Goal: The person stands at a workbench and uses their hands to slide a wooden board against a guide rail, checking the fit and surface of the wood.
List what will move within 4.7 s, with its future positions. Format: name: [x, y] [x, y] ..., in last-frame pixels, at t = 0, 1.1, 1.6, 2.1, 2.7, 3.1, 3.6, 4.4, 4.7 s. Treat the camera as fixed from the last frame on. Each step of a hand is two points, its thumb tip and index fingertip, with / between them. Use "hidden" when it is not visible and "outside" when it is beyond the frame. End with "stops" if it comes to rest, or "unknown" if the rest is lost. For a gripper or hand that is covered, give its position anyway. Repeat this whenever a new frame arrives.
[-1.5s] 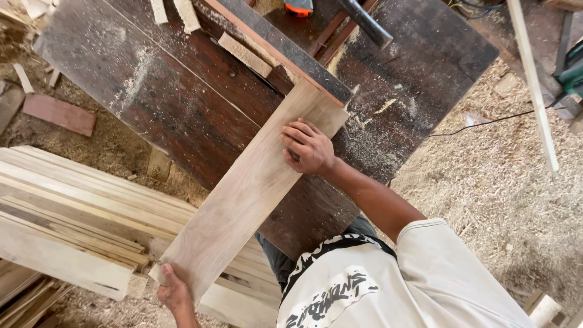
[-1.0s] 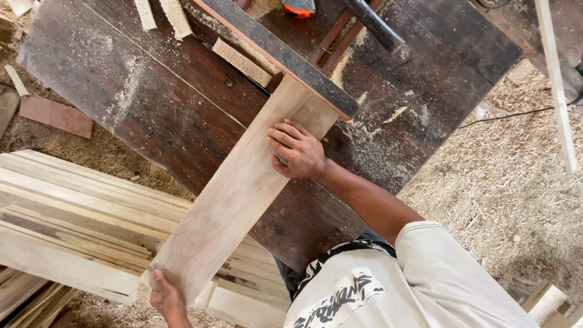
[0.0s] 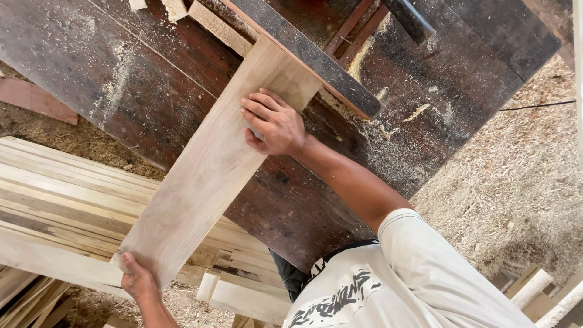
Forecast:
pale wooden board with tenon ends: [217, 164] [172, 130] [180, 162] [265, 252] [290, 280] [281, 252] [279, 239] [273, 211] [257, 209]
left hand: [126, 253]/[139, 259] [92, 229]/[110, 240] [126, 272]/[143, 278] [214, 325]/outside outside outside/[204, 326] [186, 327]/[206, 315] [187, 291]/[200, 290] [173, 284]/[188, 282]
right hand: [246, 126]/[245, 111] [194, 77]/[192, 65] [196, 123]/[182, 100] [268, 242]/[285, 220] [304, 291]/[320, 271] [265, 248]/[298, 243] [271, 223]/[284, 215] [298, 193]/[292, 177] [291, 193]/[287, 175]

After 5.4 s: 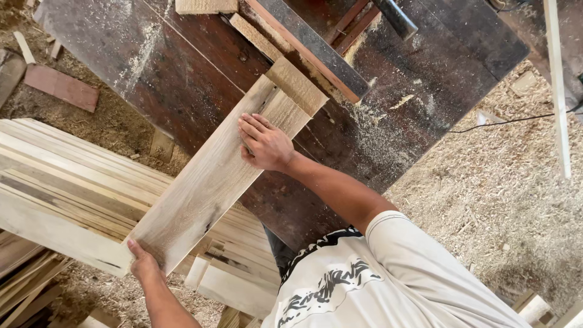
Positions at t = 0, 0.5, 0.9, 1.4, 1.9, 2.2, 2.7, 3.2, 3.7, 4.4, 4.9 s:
pale wooden board with tenon ends: [224, 170] [205, 152] [190, 133] [180, 132] [222, 211] [247, 220] [258, 190] [257, 190] [259, 184] [242, 158] [232, 148]
left hand: [129, 238]/[146, 253] [111, 224]/[127, 240] [94, 208]/[110, 227] [114, 230]/[135, 240] [159, 294]/[181, 305] [160, 289]/[178, 298] [164, 262]/[175, 276] [162, 259]/[184, 264] [160, 253]/[172, 267] [140, 233]/[154, 246] [127, 225]/[142, 240]
right hand: [243, 145]/[242, 127] [220, 125]/[220, 107] [201, 109]/[202, 89] [181, 104]/[176, 85] [222, 192]/[213, 177] [270, 197]/[263, 183] [289, 165]/[283, 152] [287, 158]/[282, 145] [285, 156]/[281, 142] [264, 130]/[260, 118] [249, 118]/[245, 105]

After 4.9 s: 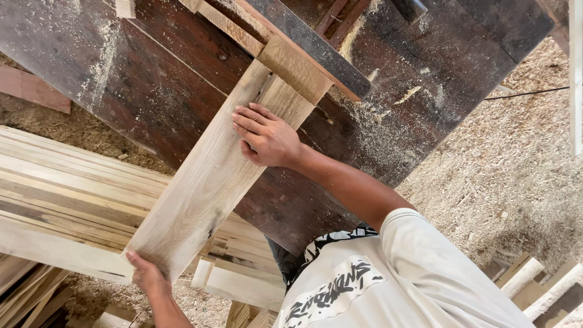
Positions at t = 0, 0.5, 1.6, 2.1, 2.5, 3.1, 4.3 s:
pale wooden board with tenon ends: [226, 164] [207, 148] [166, 119] [199, 189] [262, 242] [283, 285] [235, 266]
left hand: [128, 253]/[145, 262] [110, 243]/[130, 253] [78, 217]/[103, 232] [157, 291]/[180, 286] [231, 327]/[249, 325] outside [231, 323]/[240, 307]
right hand: [243, 140]/[237, 126] [221, 123]/[215, 110] [178, 75]/[171, 65] [201, 167]/[182, 147] [272, 236]/[255, 222] outside/[233, 327] outside

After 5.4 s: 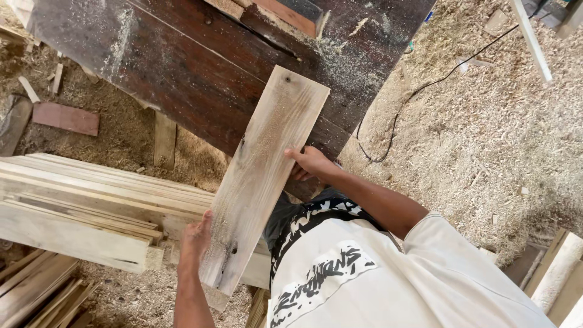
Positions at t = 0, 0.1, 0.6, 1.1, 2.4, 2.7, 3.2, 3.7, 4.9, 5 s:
pale wooden board with tenon ends: [261, 178] [260, 173] [257, 166] [247, 152] [234, 130] [232, 126] [219, 117] [203, 104] [185, 124] [196, 136]
left hand: [208, 212]/[205, 241] [205, 208]/[199, 230] [208, 191]/[204, 203] [186, 253]/[174, 272] [174, 223]/[184, 213] [175, 223]/[186, 216] [159, 215]/[171, 207] [143, 204]/[156, 200] [144, 226]/[158, 221] [157, 243]/[171, 233]
right hand: [287, 150]/[293, 160] [287, 156]/[295, 161] [273, 147]/[261, 124] [270, 136]/[260, 112] [259, 85]/[251, 69] [255, 82]/[248, 67] [240, 75]/[232, 59] [219, 64]/[210, 46] [194, 86]/[185, 67] [206, 96]/[196, 79]

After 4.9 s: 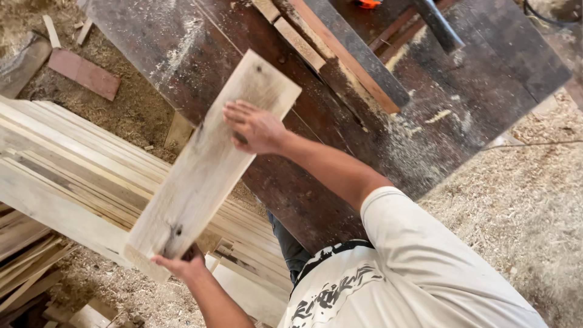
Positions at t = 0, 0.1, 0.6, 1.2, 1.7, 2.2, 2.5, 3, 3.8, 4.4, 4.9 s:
pale wooden board with tenon ends: [211, 164] [221, 179] [274, 195] [277, 182] [275, 178] [262, 159] [249, 147] [237, 130] [211, 112] [211, 165] [275, 250]
left hand: [151, 262]/[164, 249] [162, 279]/[175, 263] [199, 278]/[208, 262] [198, 264]/[207, 247] [192, 263]/[203, 250] [175, 249]/[187, 238] [164, 240]/[177, 229] [150, 227]/[168, 213] [132, 207]/[147, 201] [164, 269]/[178, 255] outside
right hand: [232, 137]/[225, 113] [244, 154]/[235, 132] [315, 170]/[309, 154] [318, 153]/[312, 136] [315, 149]/[309, 133] [295, 132]/[290, 117] [281, 118]/[276, 105] [264, 100]/[257, 89] [236, 73]/[230, 61] [237, 149]/[223, 118] [310, 222]/[299, 213]

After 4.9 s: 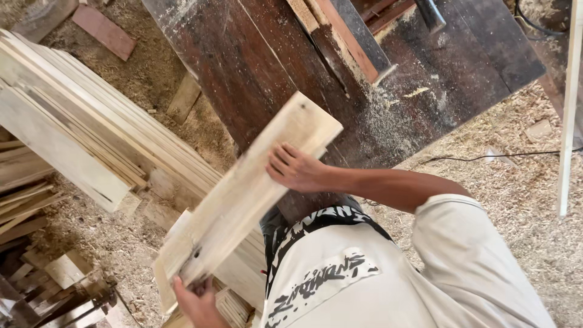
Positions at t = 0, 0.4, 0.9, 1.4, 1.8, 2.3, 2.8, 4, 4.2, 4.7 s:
pale wooden board with tenon ends: [244, 200] [258, 198] [243, 177] [239, 156] [246, 152] [256, 146] [247, 129] [226, 91] [222, 87] [215, 80]
left hand: [175, 282]/[185, 277] [153, 276]/[169, 266] [106, 258]/[121, 242] [119, 216]/[142, 224] [142, 203]/[158, 209] [154, 193]/[163, 194] [147, 179]/[155, 184] [121, 141]/[133, 152] [118, 134]/[131, 146] [123, 142]/[136, 151]
right hand: [280, 175]/[269, 161] [309, 184]/[298, 168] [287, 159]/[285, 141] [255, 133]/[270, 112] [269, 133]/[265, 107] [286, 126]/[287, 107] [276, 104]/[277, 84] [246, 70]/[250, 48] [243, 64]/[247, 42] [231, 48]/[230, 30]

